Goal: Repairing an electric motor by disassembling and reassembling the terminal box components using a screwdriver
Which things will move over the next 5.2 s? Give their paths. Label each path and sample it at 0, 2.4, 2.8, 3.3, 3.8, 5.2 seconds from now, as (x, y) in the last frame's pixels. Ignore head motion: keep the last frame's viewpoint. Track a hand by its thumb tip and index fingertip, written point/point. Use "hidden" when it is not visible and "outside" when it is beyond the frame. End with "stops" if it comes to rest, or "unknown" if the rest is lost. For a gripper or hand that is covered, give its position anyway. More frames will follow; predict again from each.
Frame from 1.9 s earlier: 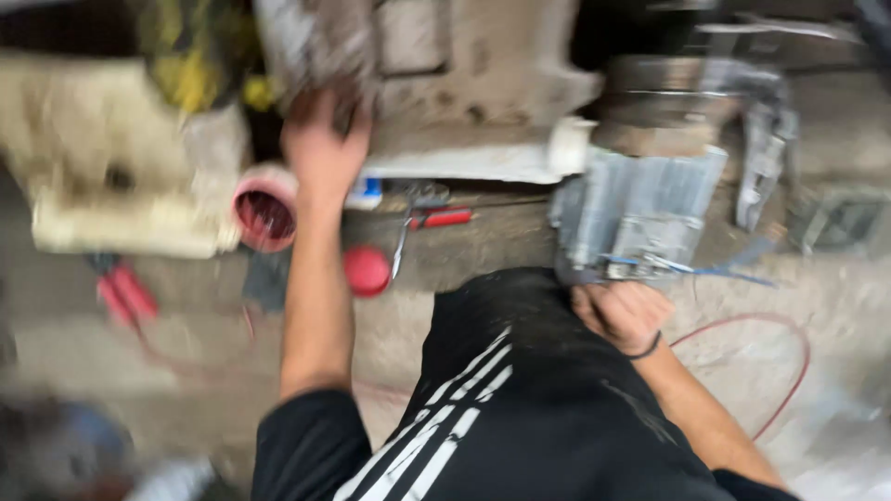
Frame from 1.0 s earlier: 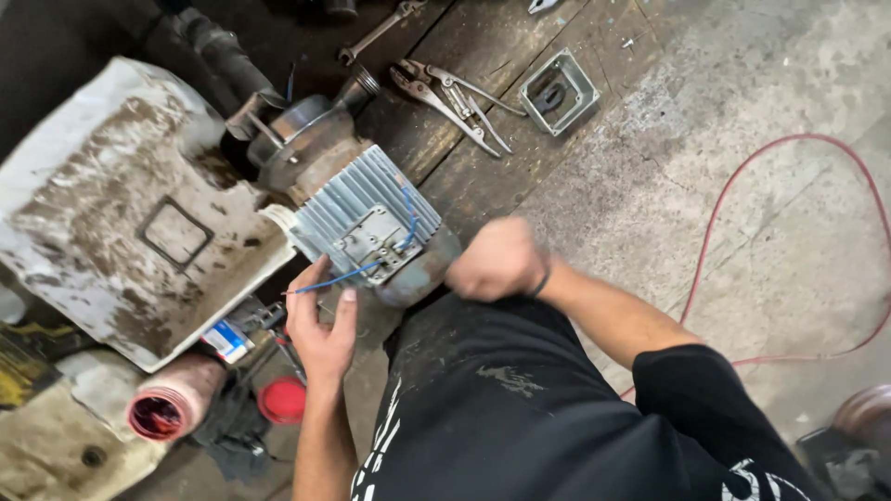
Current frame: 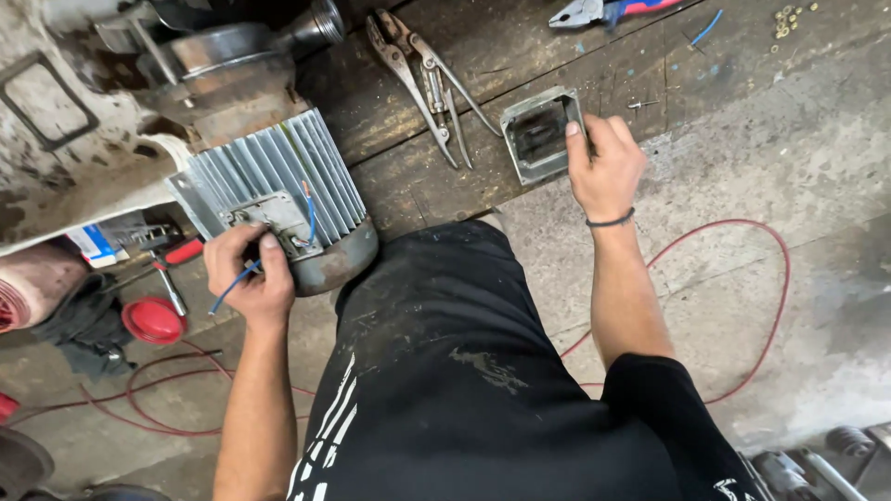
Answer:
square metal terminal box housing: (543, 135) outside outside stops
short blue motor wire: (232, 285) hidden (163, 287) stops
left hand: (269, 236)/(259, 230) (147, 296)/(158, 278) (80, 294)/(91, 278) (56, 267)/(27, 246) (63, 260)/(26, 233) (65, 285)/(72, 278)
right hand: (575, 124)/(575, 121) outside (76, 223)/(72, 199) (114, 213)/(128, 207) (142, 212)/(144, 200) (34, 170)/(42, 165)

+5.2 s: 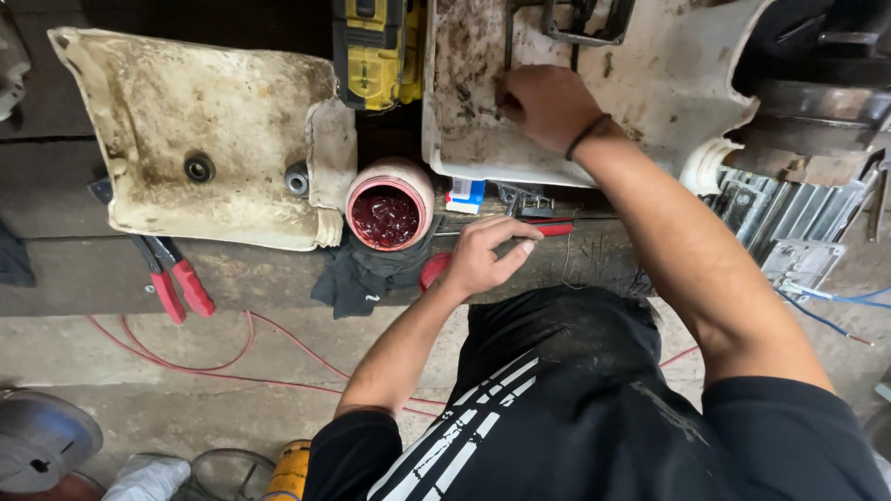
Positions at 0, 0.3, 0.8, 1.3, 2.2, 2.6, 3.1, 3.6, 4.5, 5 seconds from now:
left hand: (531, 243)/(540, 239) (549, 266)/(556, 260) (545, 260)/(553, 250) (552, 265)/(559, 255) (559, 268)/(566, 259) (532, 258)/(541, 248) (538, 258)/(546, 247) (543, 255)/(548, 245) (567, 289)/(569, 277) (565, 289)/(568, 276)
right hand: (504, 107)/(506, 103) (499, 109)/(494, 104) (468, 101)/(447, 96) (545, 115)/(537, 104) (521, 138)/(519, 92) (522, 116)/(512, 94) (512, 113)/(509, 100) (520, 85)/(512, 89) (571, 294)/(573, 282) (581, 305)/(578, 290)

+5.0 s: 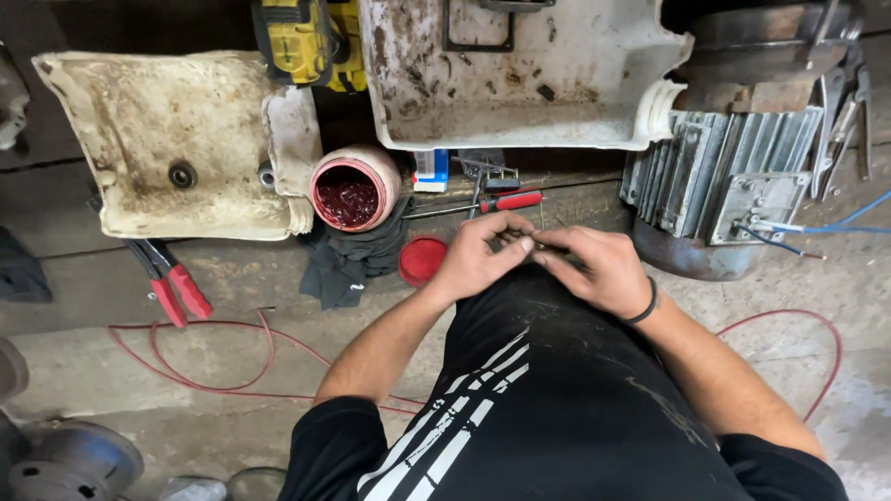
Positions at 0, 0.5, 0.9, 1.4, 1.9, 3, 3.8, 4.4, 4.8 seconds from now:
small metal screw: (533, 245) (521, 242) (528, 234) (533, 237) (537, 232) hidden (599, 284) (713, 307) hidden
left hand: (528, 242)/(531, 230) (515, 241)/(521, 233) (524, 238)/(525, 228) (526, 238)/(534, 224) (529, 241)/(536, 219) (492, 224)/(503, 219) (587, 282)/(593, 269) (689, 302)/(695, 289) (674, 256)/(686, 250)
right hand: (543, 255)/(539, 240) (525, 246)/(521, 241) (527, 251)/(529, 245) (539, 253)/(531, 246) (535, 234)/(536, 227) (468, 63)/(467, 55) (616, 295)/(615, 287) (748, 322)/(742, 310) (784, 252)/(789, 240)

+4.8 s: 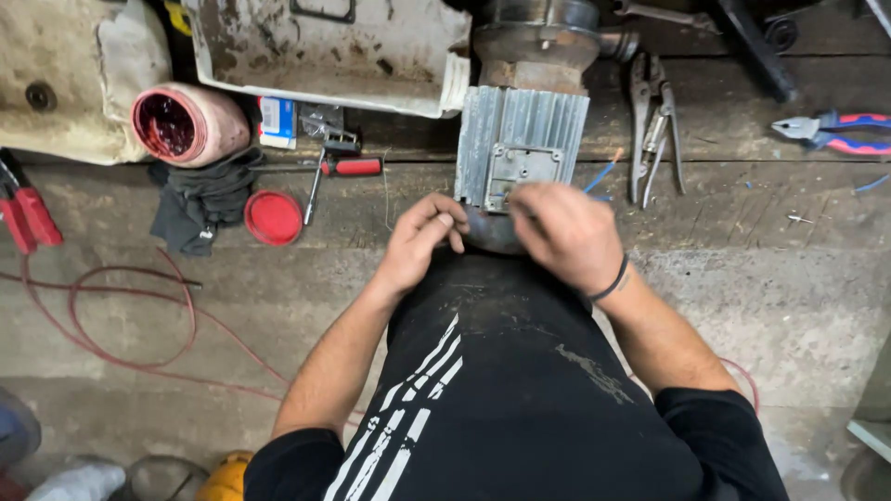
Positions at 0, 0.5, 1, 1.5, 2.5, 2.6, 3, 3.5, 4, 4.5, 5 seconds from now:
small metal screw: hidden hidden hidden hidden hidden hidden hidden (485, 248) (495, 260) (494, 255) (520, 204)
left hand: (450, 216)/(465, 214) (456, 192)/(472, 193) (450, 196)/(468, 196) (449, 197)/(467, 196) (436, 214)/(451, 216) (436, 214)/(452, 216) (448, 235)/(456, 220) (479, 254)/(483, 239) (492, 267)/(495, 251) (495, 264)/(497, 251) (481, 242)/(487, 230)
right hand: (516, 211)/(514, 197) (535, 159)/(533, 148) (530, 158)/(527, 142) (526, 158)/(536, 149) (527, 156)/(538, 150) (524, 155)/(545, 152) (524, 145)/(546, 156) (488, 256)/(490, 243) (497, 264)/(499, 255) (492, 259)/(494, 251) (520, 212)/(526, 205)

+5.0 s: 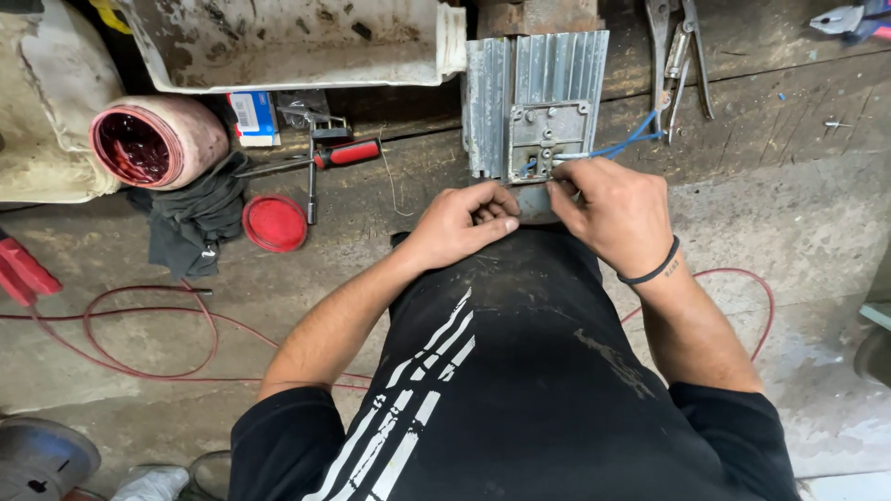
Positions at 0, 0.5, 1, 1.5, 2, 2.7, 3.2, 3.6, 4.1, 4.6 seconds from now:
small metal screw: (553, 175) (547, 174) (539, 171) stops
left hand: (514, 224)/(518, 208) (502, 223)/(507, 212) (500, 226)/(505, 214) (497, 231)/(502, 218) (496, 234)/(500, 221) (496, 225)/(499, 219) (498, 220)/(500, 214) (495, 221)/(500, 215) (484, 218)/(488, 212) (469, 210)/(473, 201)
right hand: (553, 184)/(560, 175) (544, 186)/(557, 177) (542, 176)/(561, 183) (543, 175)/(561, 173) (538, 174)/(566, 175) (540, 175)/(561, 166) (549, 167)/(575, 178) (544, 164)/(570, 176) (541, 164)/(573, 182) (538, 172)/(565, 171)

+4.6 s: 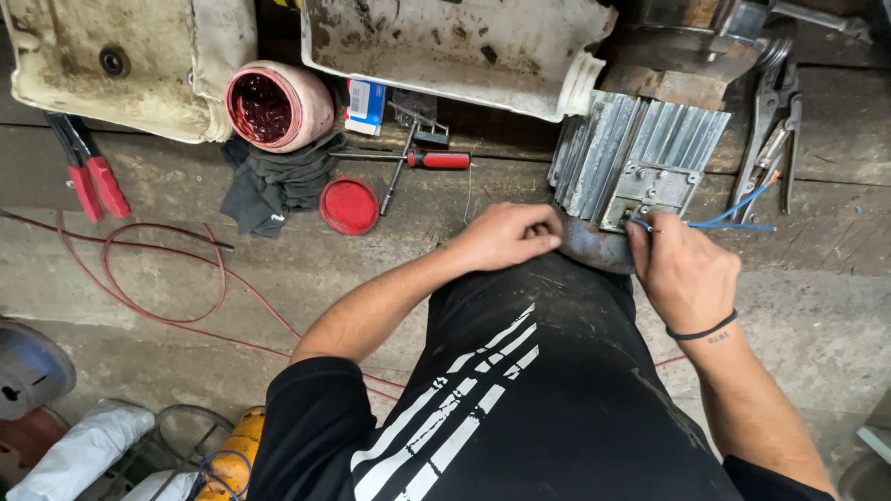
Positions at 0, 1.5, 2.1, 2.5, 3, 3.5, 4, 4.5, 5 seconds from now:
red and black screwdriver: (429, 160) (687, 306) (770, 298) (733, 257) (726, 255) (693, 255) (688, 278) stops
left hand: (556, 242)/(559, 234) (619, 296)/(642, 265) (638, 247)/(687, 246) (659, 247)/(674, 242) (653, 240)/(668, 239) (659, 260)/(695, 254) (667, 279)/(678, 263) (666, 283)/(675, 271) (669, 278)/(686, 266)
right hand: (632, 224)/(658, 229) (713, 362)/(733, 313) (817, 343)/(852, 314) (746, 292)/(817, 289) (713, 297)/(814, 304) (760, 344)/(766, 323) (721, 358)/(791, 375) (649, 362)/(807, 404) (659, 384)/(774, 334)

